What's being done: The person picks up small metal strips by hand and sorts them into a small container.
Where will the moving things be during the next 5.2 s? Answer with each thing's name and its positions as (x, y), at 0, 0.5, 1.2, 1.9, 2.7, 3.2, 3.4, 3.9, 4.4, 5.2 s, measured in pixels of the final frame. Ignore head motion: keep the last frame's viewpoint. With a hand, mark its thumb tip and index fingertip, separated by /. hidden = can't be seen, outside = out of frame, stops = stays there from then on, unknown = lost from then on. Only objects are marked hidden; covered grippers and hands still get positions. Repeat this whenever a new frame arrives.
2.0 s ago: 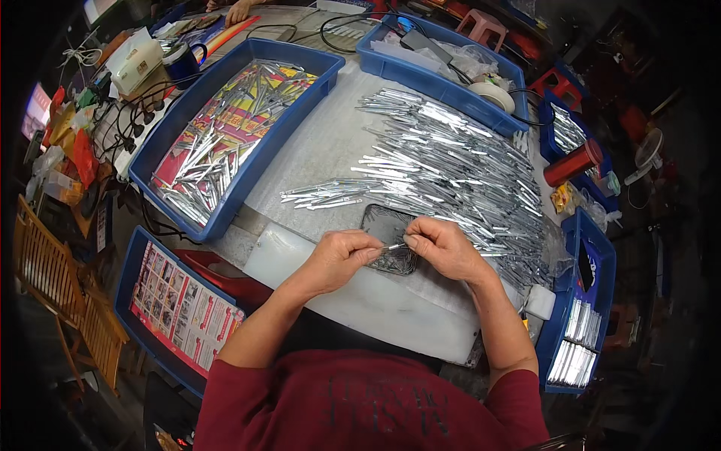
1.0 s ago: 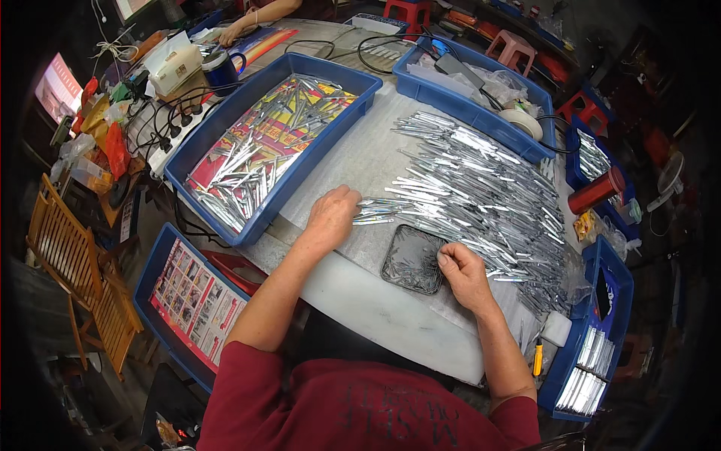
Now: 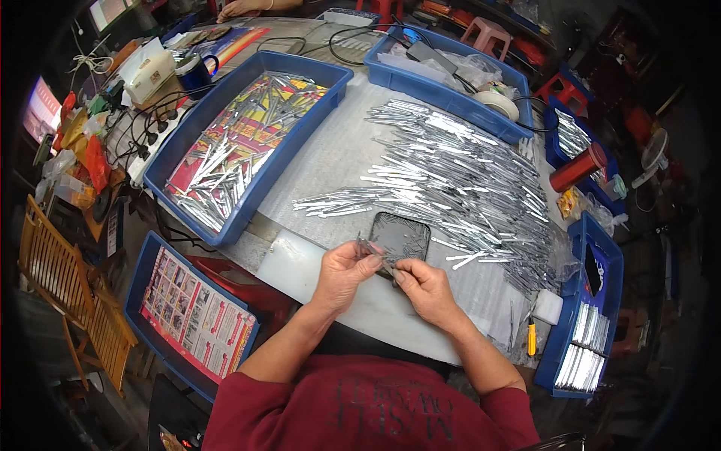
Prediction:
bunch of thin silver metal strips: (371, 254) (361, 255) (368, 251) (383, 252) (387, 252) (389, 252) (389, 250) (388, 248) (347, 187) hidden
left hand: (379, 257)/(380, 249) (373, 260)/(374, 254) (380, 257)/(381, 250) (390, 259)/(389, 252) (387, 258)/(386, 257) (389, 258)/(386, 257) (388, 258)/(387, 258) (384, 253)/(383, 250) (345, 196)/(342, 191) (374, 247)/(373, 235)
right hand: (401, 272)/(399, 266) (421, 237)/(419, 235) (417, 233)/(416, 227) (408, 235)/(405, 234) (406, 237)/(404, 238) (406, 240)/(406, 241) (414, 236)/(411, 241) (408, 239)/(404, 242) (423, 236)/(417, 235) (415, 254)/(411, 254)

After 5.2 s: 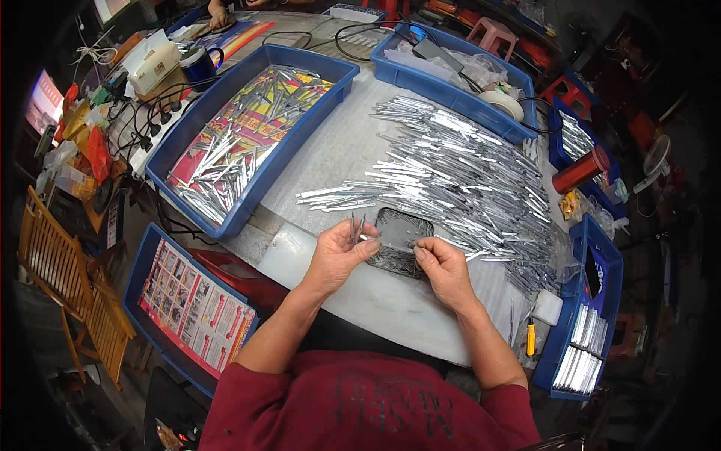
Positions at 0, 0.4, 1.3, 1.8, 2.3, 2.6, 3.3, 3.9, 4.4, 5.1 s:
bunch of thin silver metal strips: (360, 233) (361, 229) (370, 243) (387, 255) (350, 261) (380, 265) (390, 261) (390, 255) (387, 246) (333, 178)
left hand: (377, 242)/(375, 230) (378, 235)/(381, 228) (373, 248)/(372, 241) (381, 260)/(385, 251) (357, 264)/(360, 257) (373, 267)/(377, 261) (375, 266)/(383, 258) (381, 262)/(389, 256) (383, 253)/(385, 246) (331, 183)/(327, 183)
right hand: (417, 250)/(413, 251) (409, 245)/(410, 242) (413, 240)/(414, 230) (412, 249)/(412, 238) (423, 254)/(425, 245) (410, 263)/(412, 251) (413, 259)/(412, 249) (411, 256)/(403, 243) (411, 237)/(413, 239) (420, 249)/(419, 248)

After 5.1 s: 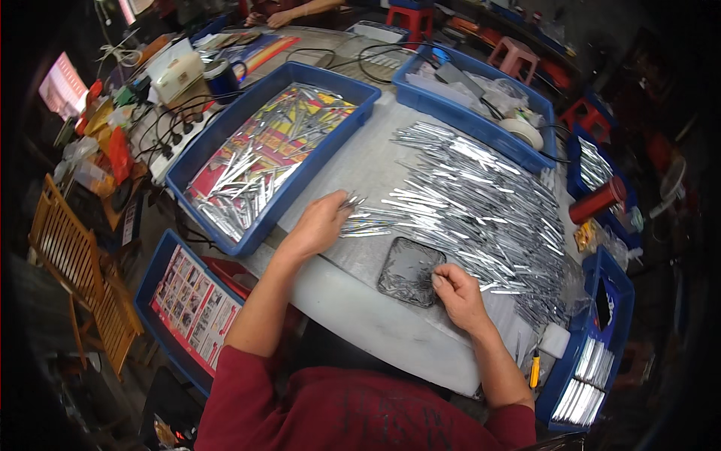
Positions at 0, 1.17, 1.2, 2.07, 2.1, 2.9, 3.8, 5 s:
bunch of thin silver metal strips: hidden (376, 263) (377, 267) (368, 261) (368, 263) (376, 277) (383, 281) (397, 277)
left hand: (349, 208)/(345, 208) (367, 266)/(365, 255) (371, 274)/(369, 262) (382, 264)/(386, 263) (381, 264)/(386, 263) (382, 283)/(384, 282) (385, 289)/(385, 289) (399, 285)/(399, 283)
right hand: (433, 279)/(432, 278) (427, 281)/(428, 268) (423, 284)/(424, 272) (444, 280)/(445, 275) (449, 276)/(450, 271) (439, 276)/(441, 272) (429, 273)/(429, 267) (431, 271)/(429, 265)

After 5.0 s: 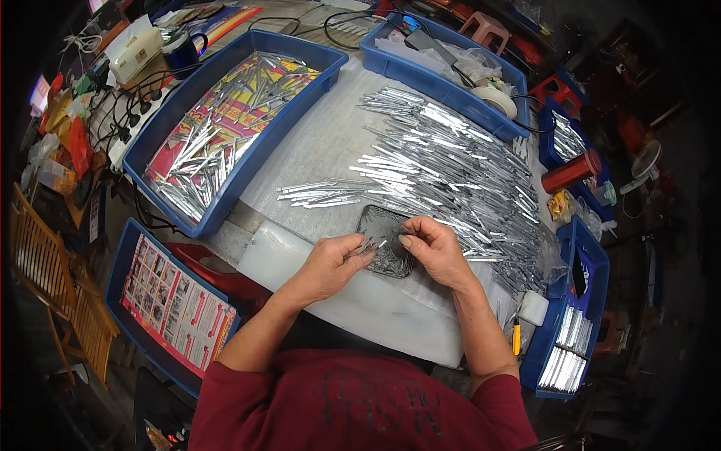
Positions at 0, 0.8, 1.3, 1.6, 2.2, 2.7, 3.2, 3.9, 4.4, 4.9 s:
bunch of thin silver metal strips: (367, 247) (377, 252) (376, 250) (377, 250) (363, 155) (380, 110) hidden hidden hidden hidden
bunch of thin silver metal strips: hidden hidden hidden hidden hidden hidden hidden hidden (340, 186) (370, 246)
left hand: (371, 255)/(370, 253) (377, 260)/(376, 256) (376, 256)/(373, 258) (377, 257)/(374, 255) (371, 165)/(368, 171) (369, 124)/(376, 112) (378, 121)/(395, 113) (358, 143)/(363, 134) (340, 180)/(339, 174) (354, 247)/(351, 244)
right hand: (403, 239)/(401, 233) (399, 238)/(397, 238) (400, 237)/(396, 239) (398, 239)/(398, 242) (411, 250)/(403, 248) (407, 258)/(404, 253) (405, 261)/(404, 255) (407, 256)/(406, 252) (407, 253)/(405, 251) (409, 249)/(406, 238)

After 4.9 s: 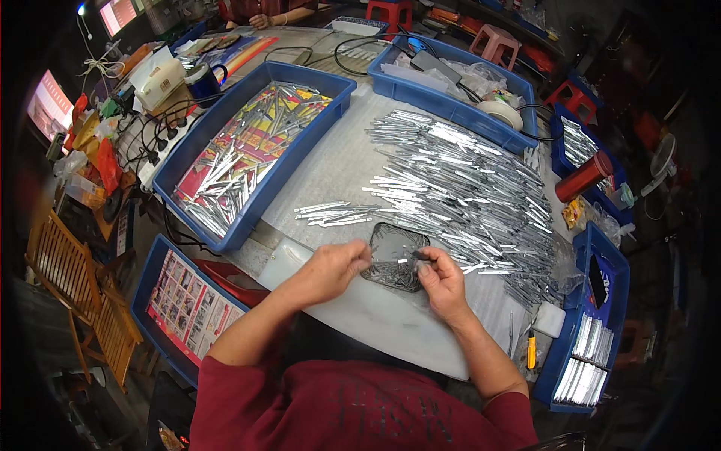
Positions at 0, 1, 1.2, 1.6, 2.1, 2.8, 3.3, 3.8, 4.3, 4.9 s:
bunch of thin silver metal strips: (381, 262) (358, 295) (361, 294) (368, 284) (386, 270) (393, 271) (394, 269) (326, 202) hidden hidden
bunch of thin silver metal strips: hidden hidden hidden hidden hidden hidden hidden hidden (318, 189) (360, 261)
left hand: (366, 263)/(363, 259) (357, 298)/(360, 294) (362, 297)/(363, 294) (365, 290)/(368, 287) (385, 275)/(388, 270) (390, 276)/(393, 273) (390, 272)/(392, 271) (329, 207)/(326, 198) (319, 199)/(314, 195) (355, 267)/(359, 259)
right hand: (418, 264)/(416, 254) (412, 256)/(408, 255) (415, 253)/(411, 253) (423, 244)/(422, 234) (413, 257)/(410, 253) (405, 260)/(404, 262) (411, 256)/(412, 260) (419, 255)/(414, 255) (434, 253)/(430, 253) (420, 260)/(421, 257)

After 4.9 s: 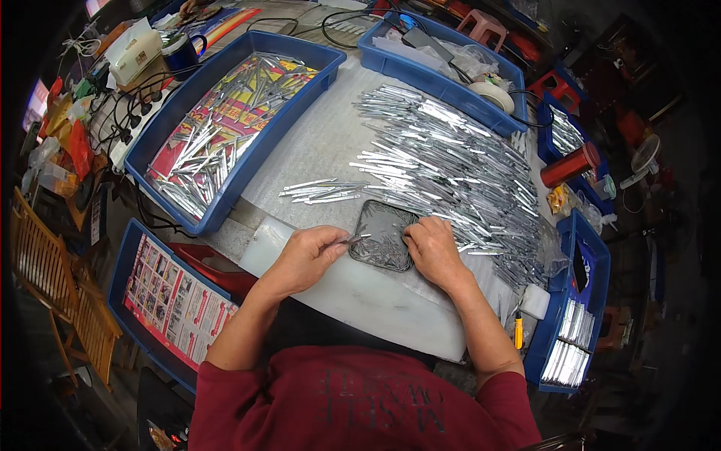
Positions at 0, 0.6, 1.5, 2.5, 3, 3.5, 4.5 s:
bunch of thin silver metal strips: (349, 240) (361, 246) (380, 247) (387, 243) (386, 243) (371, 228) hidden
left hand: (344, 247)/(348, 238) (357, 253)/(359, 245) (376, 254)/(376, 247) (382, 250)/(382, 245) (380, 250)/(377, 246) (369, 238)/(369, 232) (306, 185)/(299, 183)

